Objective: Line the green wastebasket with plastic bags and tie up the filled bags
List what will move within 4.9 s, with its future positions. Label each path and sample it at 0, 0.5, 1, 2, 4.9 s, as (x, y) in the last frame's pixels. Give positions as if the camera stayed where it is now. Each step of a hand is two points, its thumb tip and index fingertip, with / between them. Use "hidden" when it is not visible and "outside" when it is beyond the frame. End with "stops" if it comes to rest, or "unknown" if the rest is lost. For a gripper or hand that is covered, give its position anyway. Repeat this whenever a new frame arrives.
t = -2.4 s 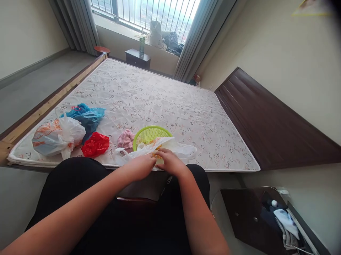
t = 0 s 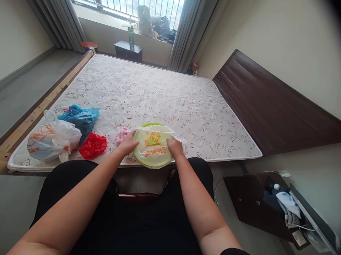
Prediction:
left hand: (137, 143)/(139, 131) (138, 141)/(138, 131) (138, 141)/(140, 130) (138, 132)/(141, 132) (127, 133)/(128, 129)
right hand: (167, 139)/(167, 138) (168, 136)/(168, 134) (168, 136)/(166, 133) (168, 134)/(165, 132) (176, 141)/(173, 141)

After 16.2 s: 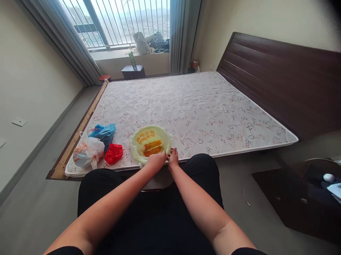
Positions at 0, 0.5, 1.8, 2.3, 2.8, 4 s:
green plastic wastebasket: (151, 145) (151, 148) (153, 142) (158, 141) (158, 142) (155, 142)
white plastic liner bag with orange print: (151, 145) (151, 148) (152, 142) (157, 141) (158, 142) (155, 142)
left hand: (166, 158)/(163, 155) (149, 167)/(154, 166) unknown
right hand: (176, 147)/(170, 149) (175, 147)/(175, 144) (159, 148)/(162, 144) (164, 148)/(167, 146) (177, 137)/(179, 135) (170, 131)/(168, 132)

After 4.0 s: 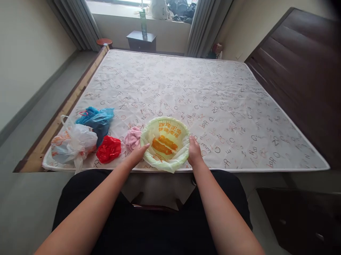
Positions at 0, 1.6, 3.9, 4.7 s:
green plastic wastebasket: (165, 144) (162, 144) (160, 152) (160, 152)
white plastic liner bag with orange print: (165, 144) (162, 144) (159, 148) (160, 152)
crumpled red plastic bag: (109, 149) (122, 149) (159, 157) (159, 157)
left hand: (150, 144)/(149, 136) (125, 149)/(123, 145) unknown

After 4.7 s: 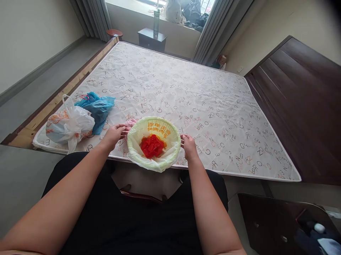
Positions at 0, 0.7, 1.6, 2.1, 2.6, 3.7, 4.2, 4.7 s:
green plastic wastebasket: (154, 144) (154, 144) (150, 152) (151, 155) (150, 158) (151, 164) (148, 157) (149, 157)
white plastic liner bag with orange print: (154, 143) (154, 143) (150, 153) (151, 156) (150, 159) (152, 164) (149, 158) (150, 157)
left hand: (127, 128)/(127, 127) (130, 130)/(129, 128) (134, 126)/(137, 132) unknown

